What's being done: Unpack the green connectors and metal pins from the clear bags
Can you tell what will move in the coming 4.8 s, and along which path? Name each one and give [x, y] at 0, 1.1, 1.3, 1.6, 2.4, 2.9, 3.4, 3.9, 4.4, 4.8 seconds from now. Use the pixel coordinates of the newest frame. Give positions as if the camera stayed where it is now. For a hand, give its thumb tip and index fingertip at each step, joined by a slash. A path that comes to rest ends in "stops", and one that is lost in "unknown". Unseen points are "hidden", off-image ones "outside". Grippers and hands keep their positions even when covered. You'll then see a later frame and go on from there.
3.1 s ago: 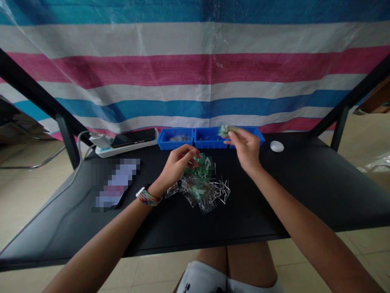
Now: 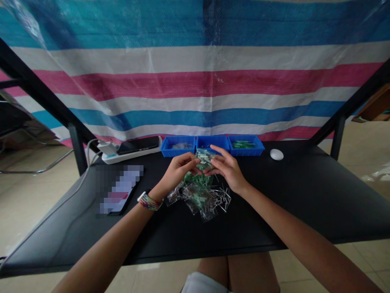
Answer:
clear bag of green connectors: [204, 158] [205, 161] [208, 161] [262, 125] [241, 145] stops
clear bag of green connectors: hidden hidden hidden hidden [201, 167] [201, 166] [202, 161] [203, 163] [202, 157] [204, 161]
left hand: [202, 161]/[198, 167] [203, 161]/[200, 166] [203, 161]/[203, 164] [196, 154]/[199, 158] [197, 168]/[198, 166] [200, 160]/[200, 159] [205, 169]/[202, 166] [197, 156]/[194, 176] [201, 159]/[199, 163] [199, 157]/[197, 171]
right hand: [210, 161]/[209, 148] [213, 161]/[209, 147] [212, 158]/[208, 155] [259, 131]/[258, 124] [210, 166]/[206, 169] [202, 169]/[201, 166] [205, 164]/[205, 162] [209, 160]/[207, 159] [212, 161]/[209, 147] [211, 158]/[211, 158]

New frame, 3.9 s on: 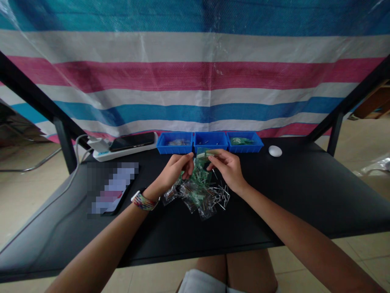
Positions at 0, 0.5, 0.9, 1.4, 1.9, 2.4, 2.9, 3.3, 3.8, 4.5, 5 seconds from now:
clear bag of green connectors: [202, 160] [201, 154] [203, 158] [199, 154] [210, 146] [242, 141] stops
thin metal pin: hidden hidden hidden hidden [215, 174] [215, 174] [215, 171] [215, 171] [207, 163] [207, 160] [204, 158]
left hand: [195, 153]/[192, 174] [199, 156]/[197, 160] [197, 153]/[195, 169] [198, 155]/[198, 162] [199, 154]/[200, 150] [200, 157]/[201, 161] [199, 157]/[200, 162] [200, 160]/[201, 165] [204, 166]/[205, 171] [203, 165]/[204, 170] [199, 161]/[196, 163]
right hand: [208, 157]/[206, 155] [210, 158]/[207, 143] [210, 155]/[210, 155] [204, 168]/[197, 161] [217, 147]/[215, 146] [242, 137]/[239, 142] [216, 170]/[216, 170] [212, 164]/[211, 164] [209, 156]/[209, 156] [211, 153]/[211, 154] [211, 153]/[210, 163]

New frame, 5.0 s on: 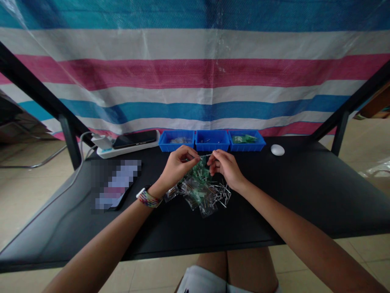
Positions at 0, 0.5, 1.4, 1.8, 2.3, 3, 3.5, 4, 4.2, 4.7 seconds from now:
thin metal pin: hidden hidden hidden hidden [187, 161] [203, 159] stops
left hand: [200, 159]/[197, 161] [198, 153]/[198, 163] [197, 158]/[196, 156] [171, 159]/[178, 157] [183, 162]/[184, 162] [201, 162]/[201, 159] [197, 155]/[196, 166] [200, 159]/[195, 160] [202, 160]/[196, 160] [199, 159]/[196, 166]
right hand: [213, 151]/[212, 160] [209, 158]/[211, 162] [211, 152]/[213, 154] [225, 141]/[222, 136] [218, 153]/[213, 154] [204, 157]/[207, 164] [204, 160]/[208, 161] [208, 155]/[208, 160] [207, 156]/[208, 161] [205, 158]/[208, 159]

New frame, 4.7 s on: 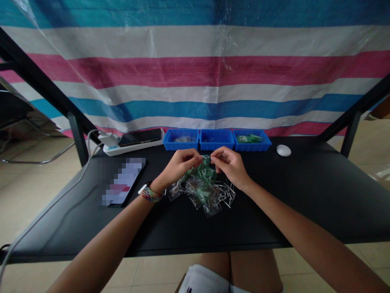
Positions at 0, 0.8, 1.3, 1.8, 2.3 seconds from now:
thin metal pin: hidden hidden [216, 181] [222, 172] [209, 157]
left hand: [203, 158]/[201, 165] [192, 152]/[193, 152] [195, 155]/[195, 158] [198, 157]/[197, 159] [211, 161]/[209, 160]
right hand: [210, 157]/[213, 158] [232, 142]/[227, 140] [219, 183]/[220, 182] [226, 174]/[227, 173] [208, 159]/[211, 161]

